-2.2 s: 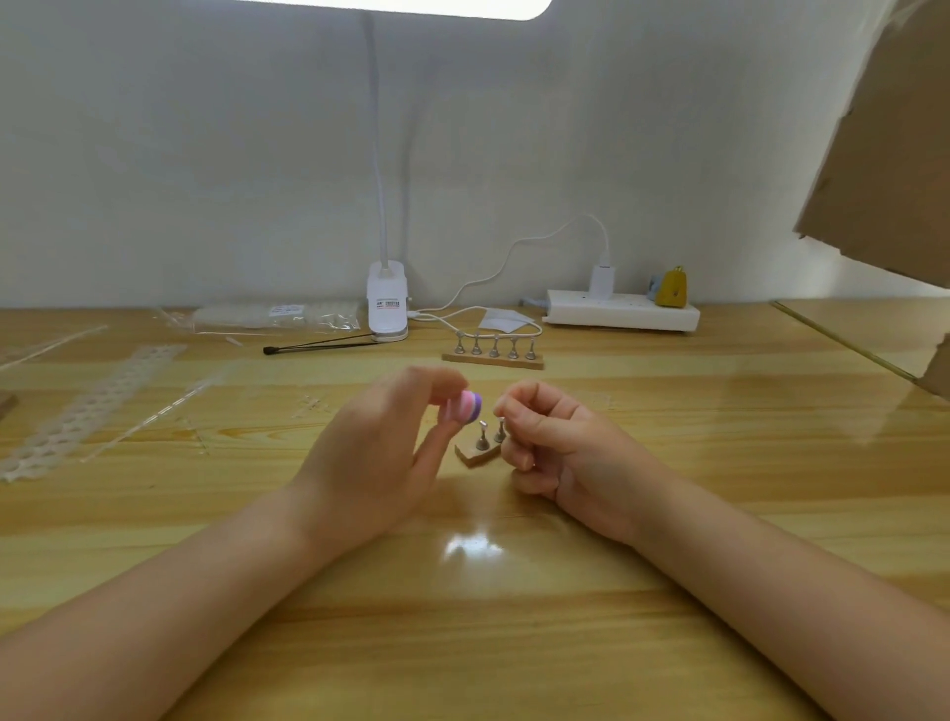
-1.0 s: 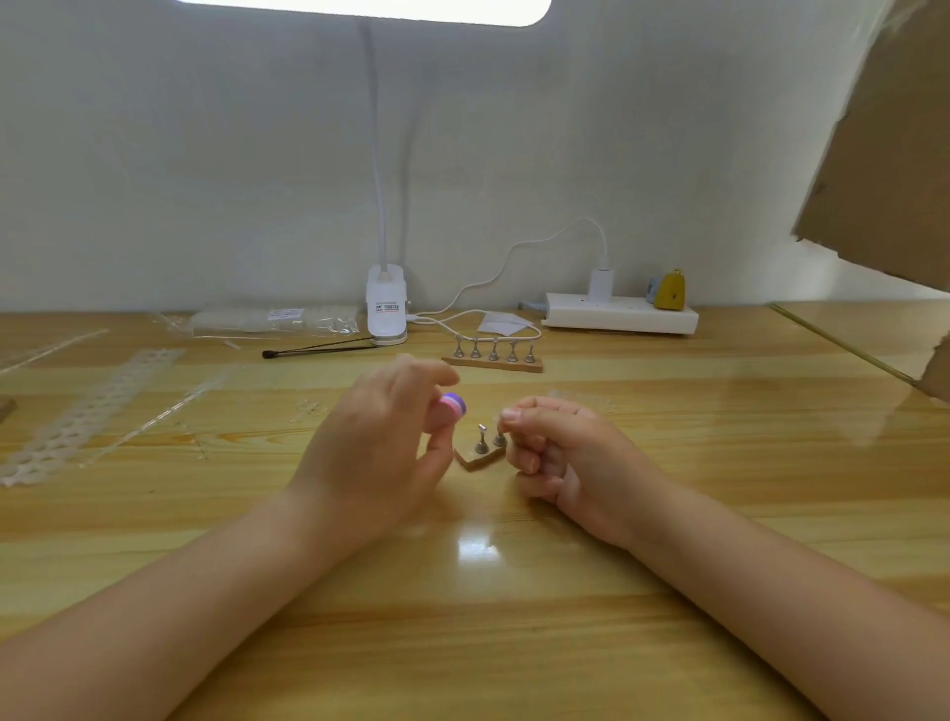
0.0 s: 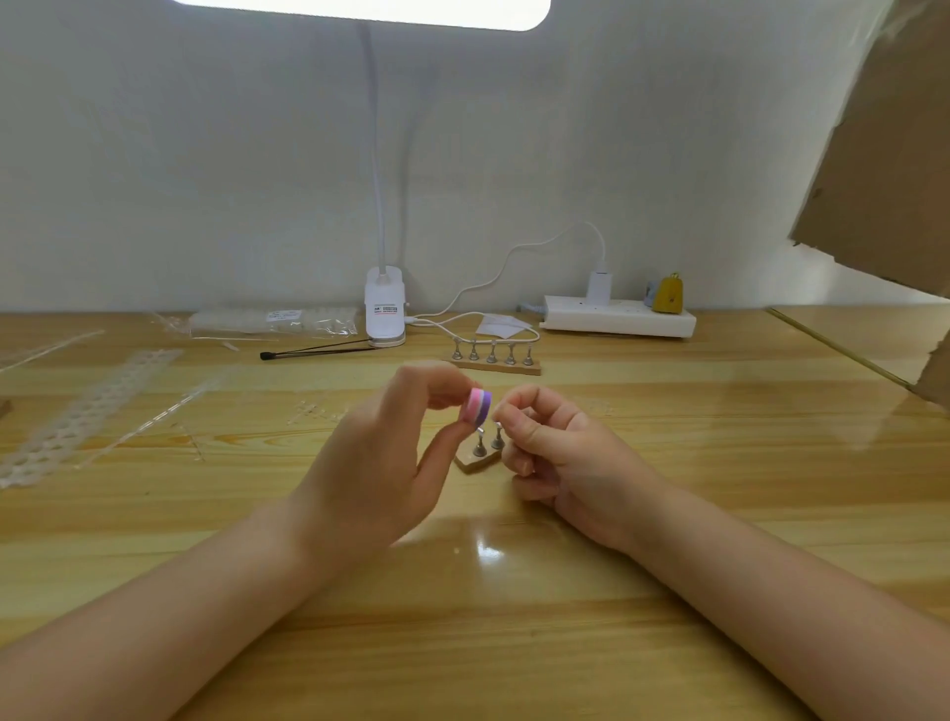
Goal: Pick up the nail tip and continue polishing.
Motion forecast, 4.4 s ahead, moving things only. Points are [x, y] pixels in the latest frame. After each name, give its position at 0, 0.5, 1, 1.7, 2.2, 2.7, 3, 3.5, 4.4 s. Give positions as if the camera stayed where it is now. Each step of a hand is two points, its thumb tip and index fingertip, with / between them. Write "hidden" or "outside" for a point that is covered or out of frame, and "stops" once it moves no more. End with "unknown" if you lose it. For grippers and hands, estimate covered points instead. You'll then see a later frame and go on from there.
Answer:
pink and purple nail buffer: [475, 407] [458, 412] [462, 418] [476, 429] [466, 415] [450, 428] [453, 433] [478, 416] [478, 419]
clear artificial nail tip: [494, 415] [491, 414] [488, 413] [486, 424] [483, 432] [483, 431] [484, 429] hidden hidden
left hand: [487, 420]/[470, 381] [463, 424]/[450, 380] [462, 435]/[449, 389] [472, 433]/[476, 397] [465, 418]/[469, 387] [448, 420]/[461, 398] [448, 426]/[466, 408] [478, 423]/[478, 383] [473, 426]/[479, 393]
right hand: [499, 419]/[503, 419] [504, 412]/[508, 416] [491, 423]/[487, 422] [482, 431]/[478, 443] stops

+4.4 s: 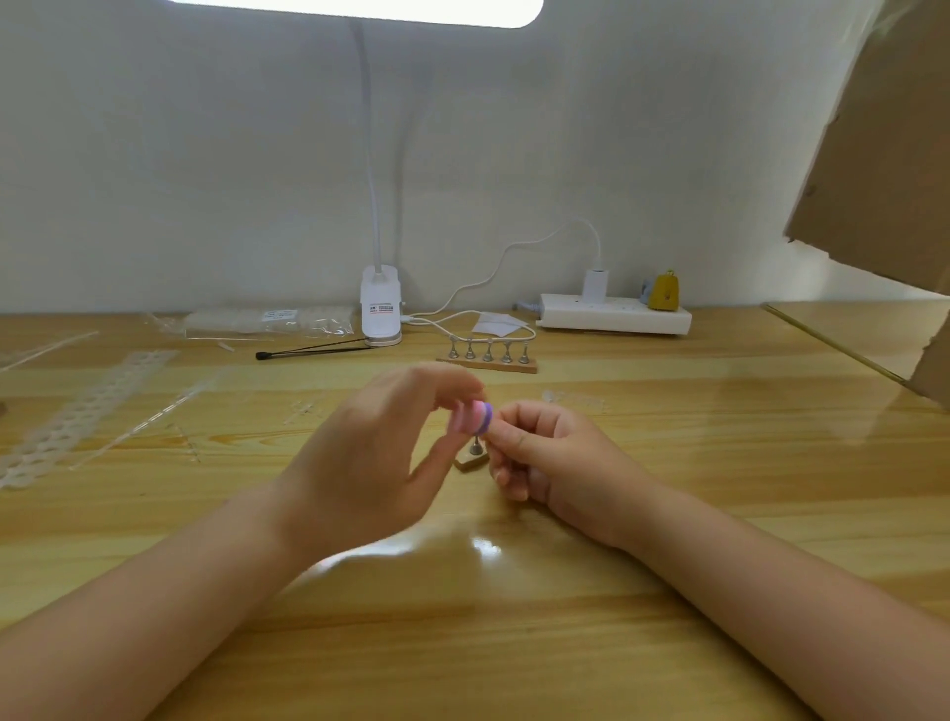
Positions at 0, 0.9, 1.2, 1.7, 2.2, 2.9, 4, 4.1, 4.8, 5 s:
pink and purple nail buffer: [473, 418] [447, 406] [451, 414] [456, 424] [479, 427] [414, 448] [421, 448] [417, 445] [454, 415] [489, 432]
left hand: [469, 425]/[474, 392] [458, 408]/[455, 361] [456, 415]/[457, 373] [460, 427]/[465, 388] [474, 431]/[481, 405] [465, 428]/[468, 406] [490, 450]/[471, 442] [488, 441]/[463, 412] [463, 423]/[468, 391] [485, 438]/[497, 409]

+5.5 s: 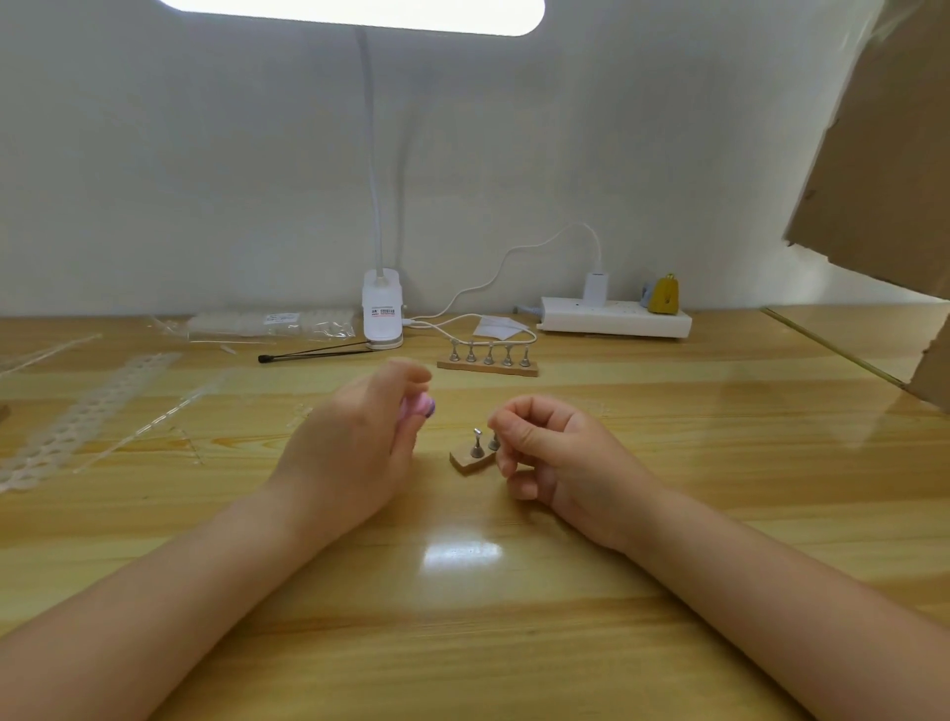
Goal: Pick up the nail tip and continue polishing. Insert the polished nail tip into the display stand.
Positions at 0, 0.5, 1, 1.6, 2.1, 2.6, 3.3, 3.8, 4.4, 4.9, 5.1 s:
pink and purple nail buffer: [420, 406] [414, 444] [406, 443] hidden hidden hidden hidden hidden hidden hidden hidden
clear artificial nail tip: [490, 419] [480, 425] [449, 416] [464, 430] [456, 422] [470, 421] [473, 428] [475, 427] [476, 426] [467, 426] [464, 426]
small metal nail holder peg: [477, 446] [477, 446] [477, 446] [477, 442] [486, 429] [479, 430] [478, 439] [478, 439] [479, 434] [471, 435] [468, 435]
left hand: [422, 409]/[421, 384] [484, 433]/[478, 420] [457, 423]/[447, 408] [461, 433]/[456, 418] [455, 427]/[449, 411] [470, 424]/[460, 416] [474, 433]/[469, 426] [477, 436]/[476, 428] [474, 426]/[478, 423] [468, 438]/[481, 448] [473, 440]/[482, 455]
right hand: [492, 428]/[489, 429] [477, 433]/[474, 439] [488, 435]/[476, 450] [473, 437]/[467, 437] [482, 434]/[484, 442] [483, 436]/[481, 437] [481, 442]/[475, 442] [482, 443]/[475, 444] [484, 436]/[484, 437] [484, 446]/[481, 449] [486, 449]/[481, 449]

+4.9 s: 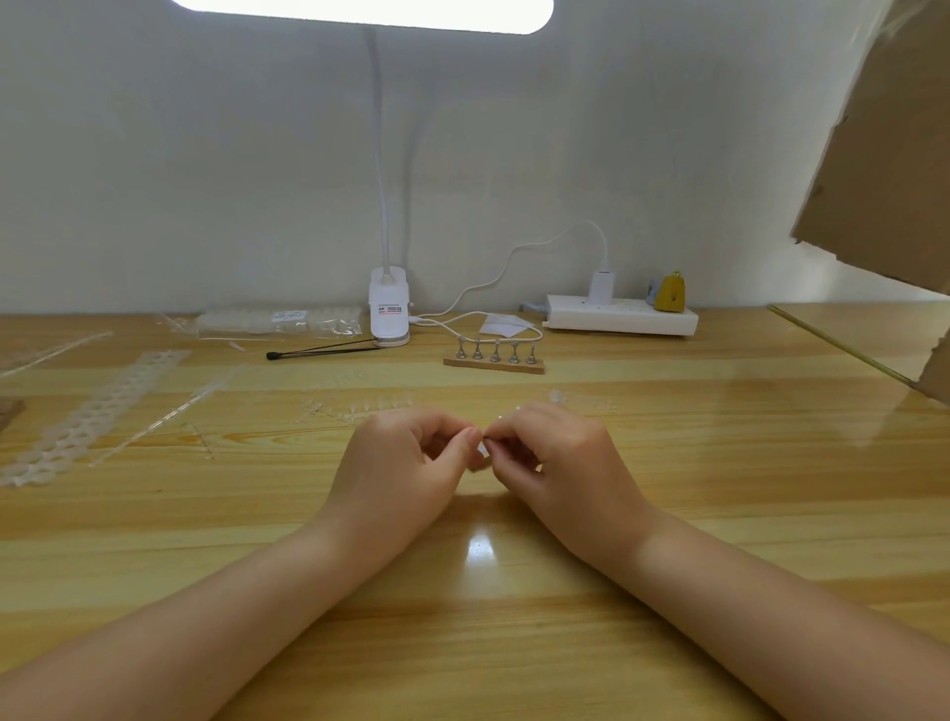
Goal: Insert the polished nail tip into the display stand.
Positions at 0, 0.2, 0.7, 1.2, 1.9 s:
clear artificial nail tip: [475, 422] [471, 422] [463, 422] [570, 399] [690, 372]
small metal nail holder peg: [479, 431] [476, 431] [469, 432] [473, 447] [690, 382]
wooden nail display stand: [481, 459] [481, 459] [514, 440] [514, 448] [734, 405]
left hand: [476, 434]/[489, 444] [481, 436]/[490, 450] [453, 424]/[450, 426] [470, 424]/[474, 408] [566, 386]/[563, 377]
right hand: [492, 442]/[488, 445] [493, 445]/[488, 445] [567, 399]/[582, 400] [549, 436]/[549, 421] [767, 428]/[790, 420]

